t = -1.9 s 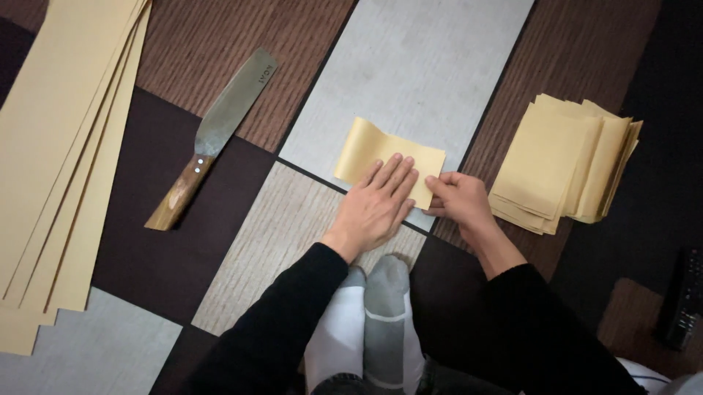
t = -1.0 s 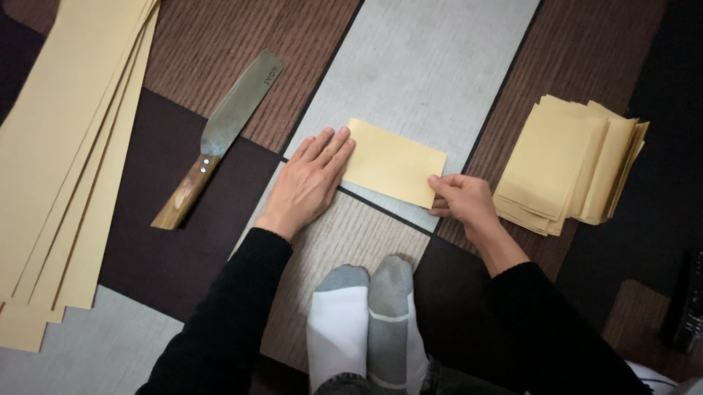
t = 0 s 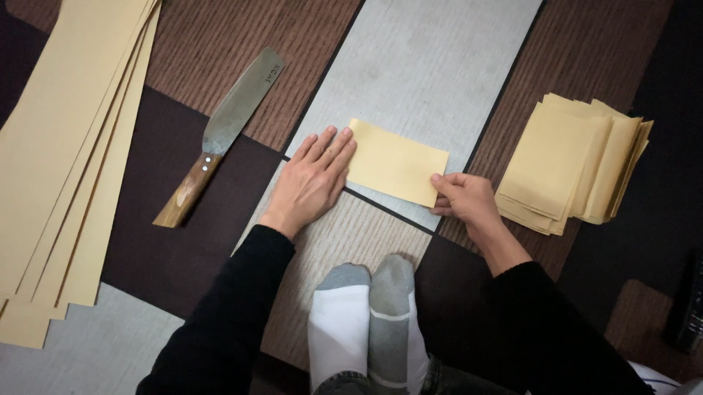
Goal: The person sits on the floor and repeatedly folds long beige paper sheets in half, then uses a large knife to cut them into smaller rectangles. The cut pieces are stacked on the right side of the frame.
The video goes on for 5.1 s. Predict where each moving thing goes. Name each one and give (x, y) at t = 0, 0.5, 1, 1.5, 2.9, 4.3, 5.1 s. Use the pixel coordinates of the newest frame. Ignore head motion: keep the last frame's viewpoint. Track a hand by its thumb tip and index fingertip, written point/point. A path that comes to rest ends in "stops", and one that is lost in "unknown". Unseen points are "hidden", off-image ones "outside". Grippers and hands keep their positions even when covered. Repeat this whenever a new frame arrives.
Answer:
large knife with wooden handle: (220, 137) (220, 137) (220, 137) (220, 137) (220, 137) (217, 143) (312, 180)
small folded beige paper: (395, 162) (393, 164) (392, 165) (395, 170) (413, 209) (432, 192) (466, 176)
left hand: (346, 171)/(357, 140) (345, 158)/(353, 146) (345, 169)/(356, 136) (368, 165)/(360, 122) (346, 173)/(341, 159) (215, 183)/(189, 169) (291, 211)/(275, 186)
right hand: (433, 174)/(433, 185) (433, 174)/(436, 185) (433, 175)/(435, 186) (433, 182)/(435, 192) (423, 218)/(428, 222) (436, 193)/(433, 202) (475, 181)/(460, 187)

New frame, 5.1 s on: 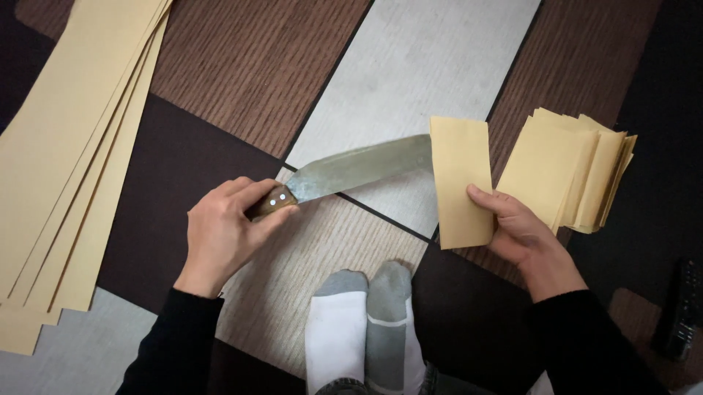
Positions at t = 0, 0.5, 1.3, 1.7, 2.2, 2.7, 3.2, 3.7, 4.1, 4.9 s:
large knife with wooden handle: (313, 183) (333, 180) (358, 164) (339, 173) (353, 167) (216, 186) (218, 197) stops
small folded beige paper: (461, 182) (440, 194) (426, 194) (445, 197) (419, 200) (543, 176) stops
long beige paper strip: (59, 118) (59, 118) (59, 118) (59, 118) (59, 118) (59, 118) (59, 118) (116, 96) (269, 131) (274, 143)
left hand: (293, 212)/(277, 188) (311, 205)/(297, 182) (341, 187)/(329, 165) (318, 198)/(305, 171) (335, 190)/(322, 169) (216, 213)/(191, 208) (116, 132)/(83, 110) (126, 142)/(130, 134) (217, 145)/(238, 137) (160, 114)/(132, 145)
right hand: (470, 187)/(456, 193) (450, 198)/(445, 207) (432, 196)/(432, 205) (453, 201)/(452, 206) (430, 202)/(430, 209) (557, 183)/(556, 182) (534, 186)/(557, 175) (471, 181)/(480, 169) (505, 151)/(461, 158) (488, 150)/(427, 170)

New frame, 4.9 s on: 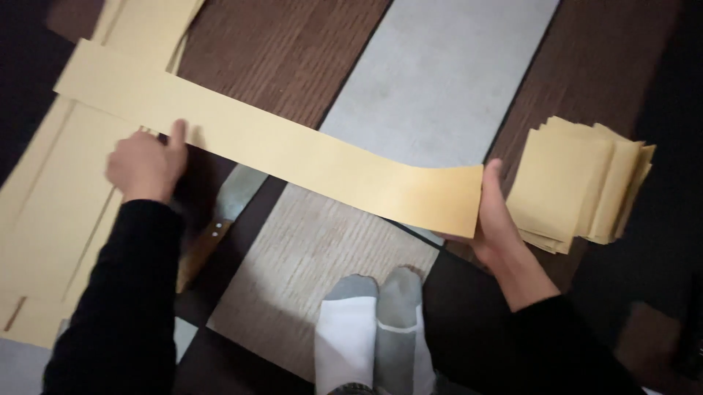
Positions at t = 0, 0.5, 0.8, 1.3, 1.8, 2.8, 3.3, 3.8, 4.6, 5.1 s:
long beige paper strip: (291, 151) (278, 159) (285, 152) (289, 153) (296, 139) (387, 173) (387, 172) (388, 174) (389, 174) (427, 212)
left hand: (180, 120)/(153, 150) (189, 116)/(164, 151) (192, 119)/(162, 144) (134, 98)/(130, 93) (274, 79)/(287, 104) (433, 225)/(436, 212) (434, 225)/(438, 214) (435, 226)/(438, 212) (434, 221)/(438, 204) (353, 184)/(359, 158)
right hand: (501, 161)/(440, 179) (451, 204)/(446, 204) (471, 199)/(473, 201) (488, 201)/(483, 201) (471, 216)/(467, 214) (477, 217)/(473, 220) (477, 220)/(473, 221) (477, 219)/(472, 220) (478, 222)/(475, 223) (510, 244)/(507, 249)

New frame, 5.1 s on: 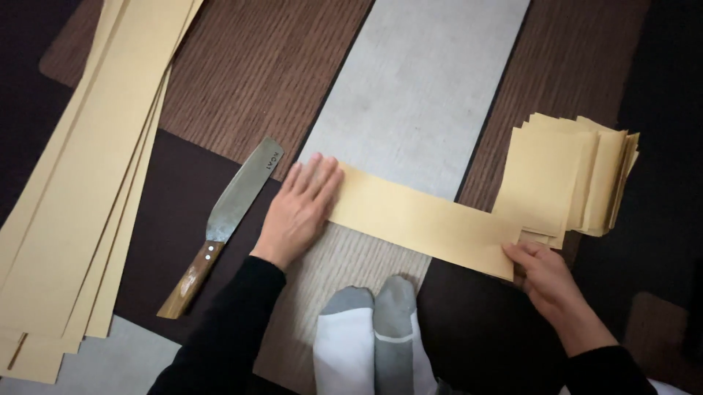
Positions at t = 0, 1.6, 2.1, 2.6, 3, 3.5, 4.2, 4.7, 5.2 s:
large knife with wooden handle: (223, 225) (223, 225) (223, 225) (223, 225) (223, 225) (217, 226) (324, 207) (333, 208) (383, 179)
long beige paper strip: (409, 217) (344, 177) (363, 167) (407, 199) (435, 257) (457, 249) (491, 247) (473, 248) (457, 246)
left hand: (335, 196)/(338, 169) (305, 205)/(329, 164) (326, 167)/(315, 161) (367, 161)/(366, 164) (389, 180)/(394, 178) (218, 256)/(190, 246) (309, 232)/(298, 207) (323, 231)/(311, 205) (373, 201)/(357, 182)

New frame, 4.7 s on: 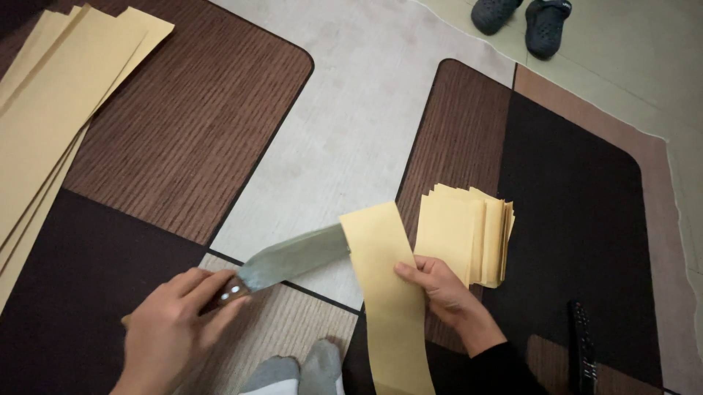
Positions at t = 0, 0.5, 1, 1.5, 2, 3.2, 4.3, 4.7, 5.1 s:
large knife with wooden handle: (259, 274) (308, 245) (300, 253) (305, 260) (221, 231) (121, 243) stops
long beige paper strip: (394, 307) (380, 306) (387, 309) (389, 316) (395, 321) (263, 236) (308, 266) stops
left hand: (247, 299)/(236, 272) (299, 266)/(284, 248) (291, 275)/(275, 255) (296, 282)/(281, 264) (215, 255)/(201, 236) (198, 198)/(205, 197) (306, 278)/(313, 252) (276, 270)/(280, 241) (274, 271)/(279, 242)
right hand: (396, 266)/(385, 271) (379, 269)/(370, 273) (390, 274)/(378, 277) (390, 281)/(380, 282) (394, 285)/(384, 285) (368, 304)/(370, 300) (343, 270)/(341, 275) stops

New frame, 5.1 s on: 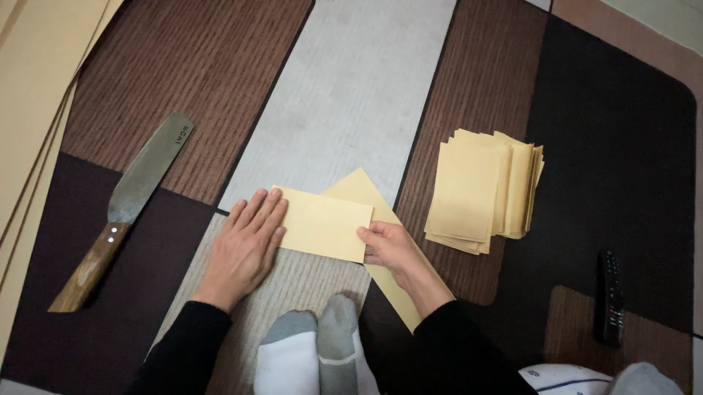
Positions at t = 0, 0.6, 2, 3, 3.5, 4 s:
large knife with wooden handle: (125, 207) (125, 207) (125, 207) (252, 231) (273, 217) (295, 201)
long beige paper strip: (321, 225) (317, 225) (356, 229) (412, 211) (372, 221) (354, 226)
left hand: (284, 230)/(288, 200) (273, 230)/(281, 203) (215, 209)/(209, 199) (235, 263)/(223, 233) (263, 244)/(249, 217) (281, 230)/(271, 204)
right hand: (357, 228)/(354, 235) (358, 228)/(358, 235) (366, 239)/(365, 237) (419, 220)/(402, 219) (383, 228)/(372, 226) (361, 229)/(360, 233)

